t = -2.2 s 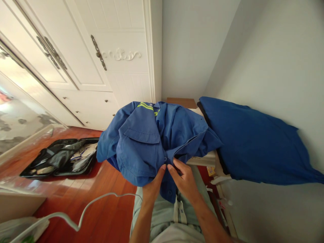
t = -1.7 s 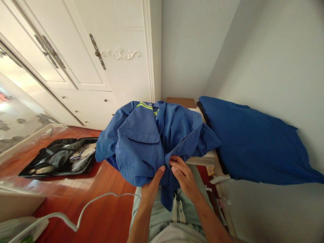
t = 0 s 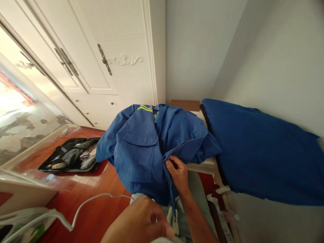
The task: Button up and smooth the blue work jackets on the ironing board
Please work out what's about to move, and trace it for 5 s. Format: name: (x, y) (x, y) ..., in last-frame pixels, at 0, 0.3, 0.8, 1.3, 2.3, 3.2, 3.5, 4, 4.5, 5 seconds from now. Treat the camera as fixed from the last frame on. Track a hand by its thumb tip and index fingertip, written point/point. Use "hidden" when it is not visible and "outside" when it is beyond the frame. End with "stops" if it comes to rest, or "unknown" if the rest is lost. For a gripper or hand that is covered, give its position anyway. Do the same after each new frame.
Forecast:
right hand: (166, 160)/(164, 159) (166, 161)/(163, 160) (167, 163)/(164, 159) (169, 160)/(166, 158) (168, 162)/(166, 166) (166, 163)/(165, 167) (171, 163)/(172, 167) (164, 166)/(160, 164) (161, 167)/(158, 161) (163, 166)/(160, 160)

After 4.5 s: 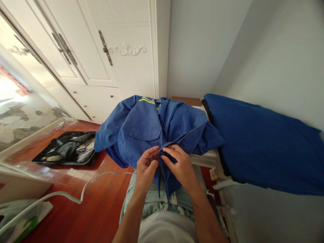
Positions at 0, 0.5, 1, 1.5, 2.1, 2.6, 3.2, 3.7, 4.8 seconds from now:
left hand: (159, 159)/(158, 148) (162, 157)/(155, 148) (161, 157)/(156, 150) (162, 155)/(161, 151) (161, 154)/(163, 156) (162, 153)/(164, 154) stops
right hand: (163, 156)/(160, 150) (165, 155)/(162, 149) (165, 155)/(162, 151) (165, 156)/(162, 153) (166, 156)/(161, 152) (166, 155)/(163, 151) (168, 155)/(164, 152) stops

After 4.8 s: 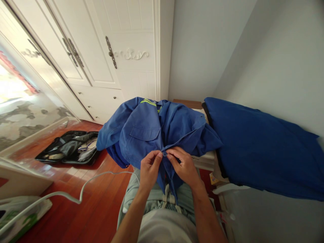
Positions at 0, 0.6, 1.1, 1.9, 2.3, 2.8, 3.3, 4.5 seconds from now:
left hand: (163, 153)/(164, 155) (162, 154)/(163, 156) (164, 157)/(164, 156) (161, 153)/(162, 159) (161, 154)/(162, 162) (158, 142)/(156, 138) (151, 138)/(148, 134) (157, 137)/(154, 133)
right hand: (169, 154)/(164, 154) (167, 153)/(166, 157) (169, 151)/(167, 157) (164, 158)/(165, 157) (166, 159)/(164, 157) (161, 159)/(161, 156) (169, 137)/(173, 143) (168, 137)/(169, 143)

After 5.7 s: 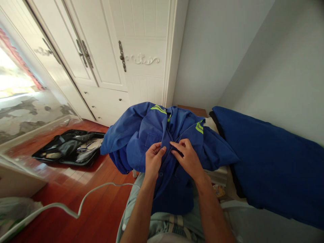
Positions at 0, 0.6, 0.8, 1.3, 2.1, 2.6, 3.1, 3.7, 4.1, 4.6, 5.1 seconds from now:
left hand: (168, 146)/(165, 143) (166, 146)/(165, 143) (163, 148)/(162, 140) (175, 157)/(173, 146) (167, 147)/(170, 149) (166, 147)/(170, 149) (168, 147)/(171, 148) (169, 149)/(171, 147) (167, 150)/(170, 147) (167, 150)/(164, 143) (168, 150)/(166, 146)
right hand: (173, 150)/(170, 142) (172, 149)/(170, 149) (172, 149)/(171, 150) (174, 145)/(174, 148) (172, 146)/(170, 144) (173, 157)/(174, 154) (172, 150)/(170, 146) (171, 150)/(167, 145) (173, 149)/(168, 148) (173, 150)/(169, 147) (175, 148)/(172, 148)

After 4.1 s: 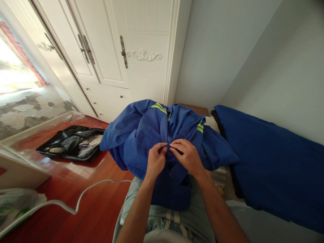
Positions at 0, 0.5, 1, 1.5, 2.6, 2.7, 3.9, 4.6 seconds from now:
left hand: (166, 148)/(169, 145) (166, 148)/(163, 141) (167, 148)/(165, 144) (165, 148)/(161, 144) (168, 147)/(162, 145) (168, 147)/(162, 145) (166, 148)/(172, 144) (168, 147)/(172, 145)

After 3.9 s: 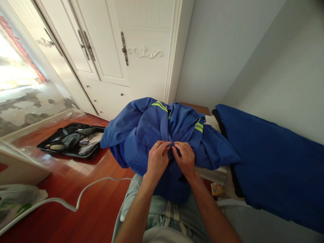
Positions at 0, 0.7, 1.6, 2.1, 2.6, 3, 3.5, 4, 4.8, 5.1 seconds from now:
left hand: (167, 146)/(173, 143) (168, 146)/(173, 144) (168, 147)/(173, 143) (166, 148)/(170, 145) (166, 147)/(163, 142) (167, 146)/(163, 141) (161, 128)/(162, 125) (162, 126)/(160, 127) (174, 124)/(171, 126) (174, 128)/(174, 125)
right hand: (174, 148)/(171, 146) (175, 145)/(172, 142) (175, 145)/(171, 144) (174, 145)/(170, 145) (171, 147)/(166, 144) (171, 146)/(167, 145) (187, 135)/(179, 130) (188, 128)/(185, 129) (175, 126)/(170, 125) (177, 127)/(173, 126)

